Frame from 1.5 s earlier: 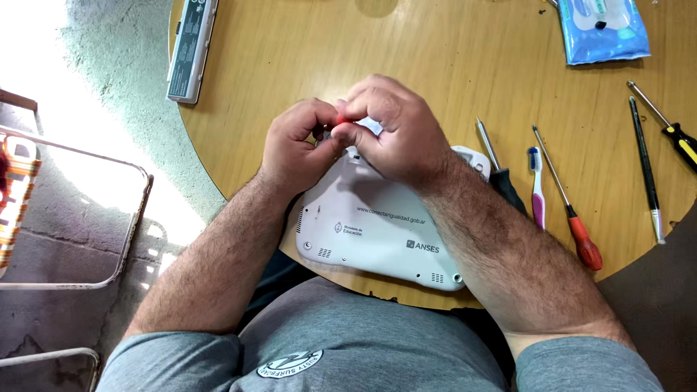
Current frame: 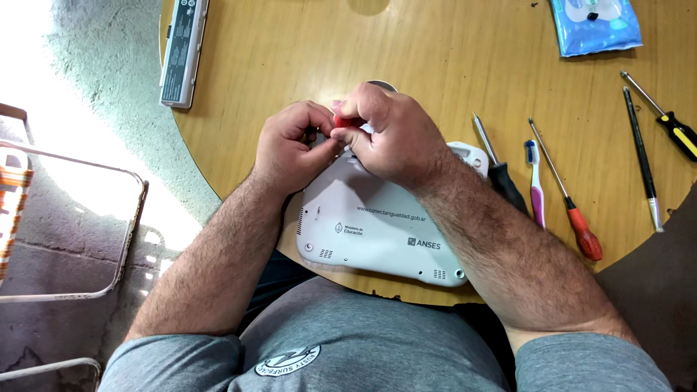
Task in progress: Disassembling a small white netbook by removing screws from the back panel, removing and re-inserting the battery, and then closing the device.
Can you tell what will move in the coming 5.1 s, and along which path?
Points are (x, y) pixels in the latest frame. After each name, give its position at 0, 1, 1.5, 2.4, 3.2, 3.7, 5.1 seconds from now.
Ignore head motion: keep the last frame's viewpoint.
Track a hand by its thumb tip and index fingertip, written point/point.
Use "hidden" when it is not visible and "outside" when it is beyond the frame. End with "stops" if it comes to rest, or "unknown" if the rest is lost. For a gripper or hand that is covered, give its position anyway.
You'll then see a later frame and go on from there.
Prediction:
red and orange precision screwdriver: (343, 120) (345, 119) (407, 68) (440, 55) (440, 56) (441, 54) (435, 56)
small round metal tin: (379, 87) (379, 87) (379, 87) (389, 88) (376, 73) (378, 74) (382, 67)
left hand: (347, 132)/(330, 140) (347, 133)/(329, 138) (335, 132)/(333, 129) (373, 80)/(375, 79) (374, 80)/(381, 79) (375, 83)/(383, 79) (355, 86)/(356, 89)
right hand: (333, 134)/(344, 118) (334, 140)/(338, 118) (395, 70)/(419, 45) (437, 53)/(462, 29) (440, 50)/(470, 29) (439, 49)/(467, 29) (434, 54)/(460, 31)

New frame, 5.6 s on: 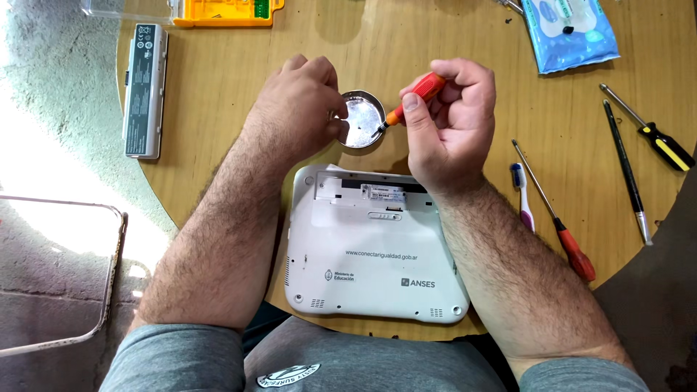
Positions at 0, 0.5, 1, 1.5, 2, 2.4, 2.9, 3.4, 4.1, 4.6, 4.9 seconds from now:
red and orange precision screwdriver: (414, 98) (413, 99) (414, 100) (420, 99) (437, 113) (431, 116) (426, 119) (435, 114) (456, 168) (449, 176) (447, 175)
left hand: (341, 130)/(343, 120) (351, 131)/(359, 127) (358, 131)/(364, 123) (369, 111)/(364, 109) (373, 134)/(372, 133) (371, 141)/(369, 139) (372, 142)/(370, 143) (375, 133)/(372, 136) (383, 102)/(368, 106) (401, 138)/(390, 140) (402, 140)/(392, 140)
right hand: (410, 97)/(436, 72) (411, 97)/(436, 74) (410, 99)/(435, 73) (418, 97)/(447, 74) (437, 118)/(480, 100) (430, 119)/(470, 102) (420, 122)/(458, 106) (413, 118)/(470, 101) (457, 182)/(502, 157) (444, 185)/(478, 176) (441, 184)/(475, 174)

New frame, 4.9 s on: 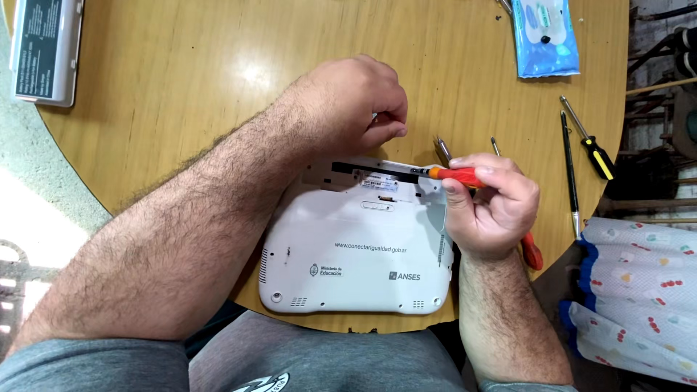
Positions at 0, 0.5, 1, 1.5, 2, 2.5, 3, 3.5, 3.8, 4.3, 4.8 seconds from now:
left hand: (400, 129)/(388, 127) (404, 140)/(397, 140) (404, 153)/(395, 152) (402, 157)/(395, 152) (400, 157)/(394, 154) (400, 155)/(392, 153) (399, 158)/(389, 153) (401, 154)/(391, 153) (402, 154)/(390, 150) (400, 154)/(391, 153) (395, 143)/(393, 146)
right hand: (447, 183)/(487, 176) (442, 181)/(489, 174) (430, 184)/(459, 179) (456, 175)/(462, 179) (437, 176)/(463, 174) (442, 178)/(470, 169) (431, 172)/(465, 165) (445, 169)/(468, 165) (441, 169)/(468, 169) (439, 176)/(464, 175) (470, 176)/(481, 174)

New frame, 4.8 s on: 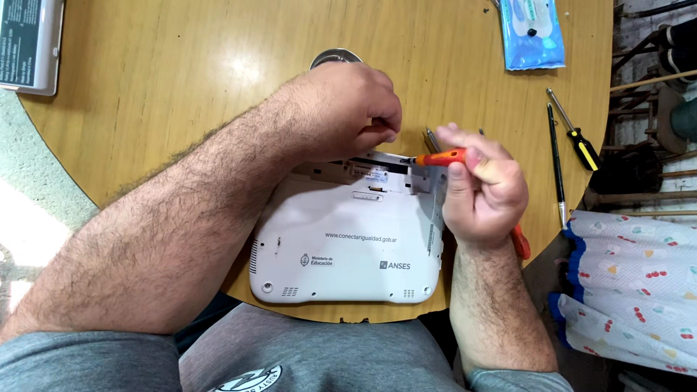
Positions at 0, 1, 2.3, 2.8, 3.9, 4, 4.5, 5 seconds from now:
left hand: (388, 132)/(386, 135) (332, 79)/(351, 75) (329, 108)/(321, 82) (355, 79)/(351, 82) (367, 113)/(379, 113) (367, 114)/(379, 115) (365, 114)/(381, 117) (370, 117)/(383, 120)
right hand: (461, 163)/(472, 161) (434, 164)/(471, 168) (448, 172)/(471, 163) (437, 166)/(454, 152) (437, 165)/(461, 155) (431, 166)/(454, 161) (431, 162)/(473, 165) (433, 165)/(469, 152)

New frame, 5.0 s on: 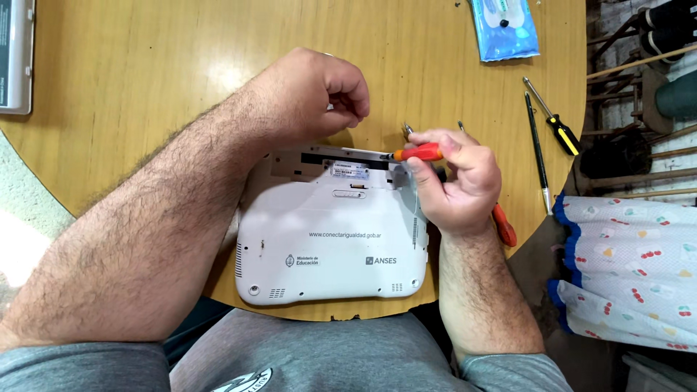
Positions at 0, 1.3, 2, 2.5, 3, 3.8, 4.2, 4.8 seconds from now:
red and orange precision screwdriver: (417, 154) (413, 152) (414, 152) (421, 164) (484, 185) (482, 192) (479, 192) (476, 204)
left hand: (347, 116)/(360, 118) (359, 146)/(369, 142) (359, 146)/(366, 146) (363, 144)/(370, 141) (401, 150)/(396, 136) (403, 157)/(398, 141) (403, 159)/(396, 142) (405, 169)/(398, 153)
right hand: (411, 159)/(444, 144) (397, 155)/(425, 140) (396, 153)/(426, 145) (397, 165)/(431, 164) (484, 193)/(540, 199) (473, 209)/(543, 212) (472, 210)/(537, 211) (454, 207)/(502, 202)

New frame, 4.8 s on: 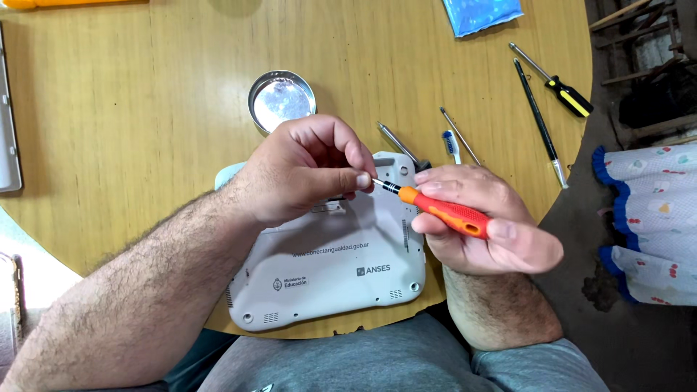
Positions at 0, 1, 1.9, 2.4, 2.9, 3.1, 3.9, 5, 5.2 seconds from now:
red and orange precision screwdriver: (439, 210) (437, 200) (400, 189) (317, 162) (302, 161) (302, 161) (294, 169) (280, 164) (286, 163)
left hand: (368, 181)/(356, 167) (363, 175)/(358, 162) (320, 93)/(305, 107) (302, 69)/(280, 86) (309, 87)/(291, 93) (309, 90)/(293, 95) (294, 184)/(302, 155) (286, 185)/(288, 177) (291, 174)/(299, 177)
right hand: (417, 216)/(466, 205) (435, 212)/(488, 207) (413, 202)/(460, 178) (314, 168)/(325, 137) (300, 169)/(309, 141) (300, 168)/(307, 140) (290, 181)/(295, 149) (287, 164)/(287, 144) (296, 162)/(300, 154)

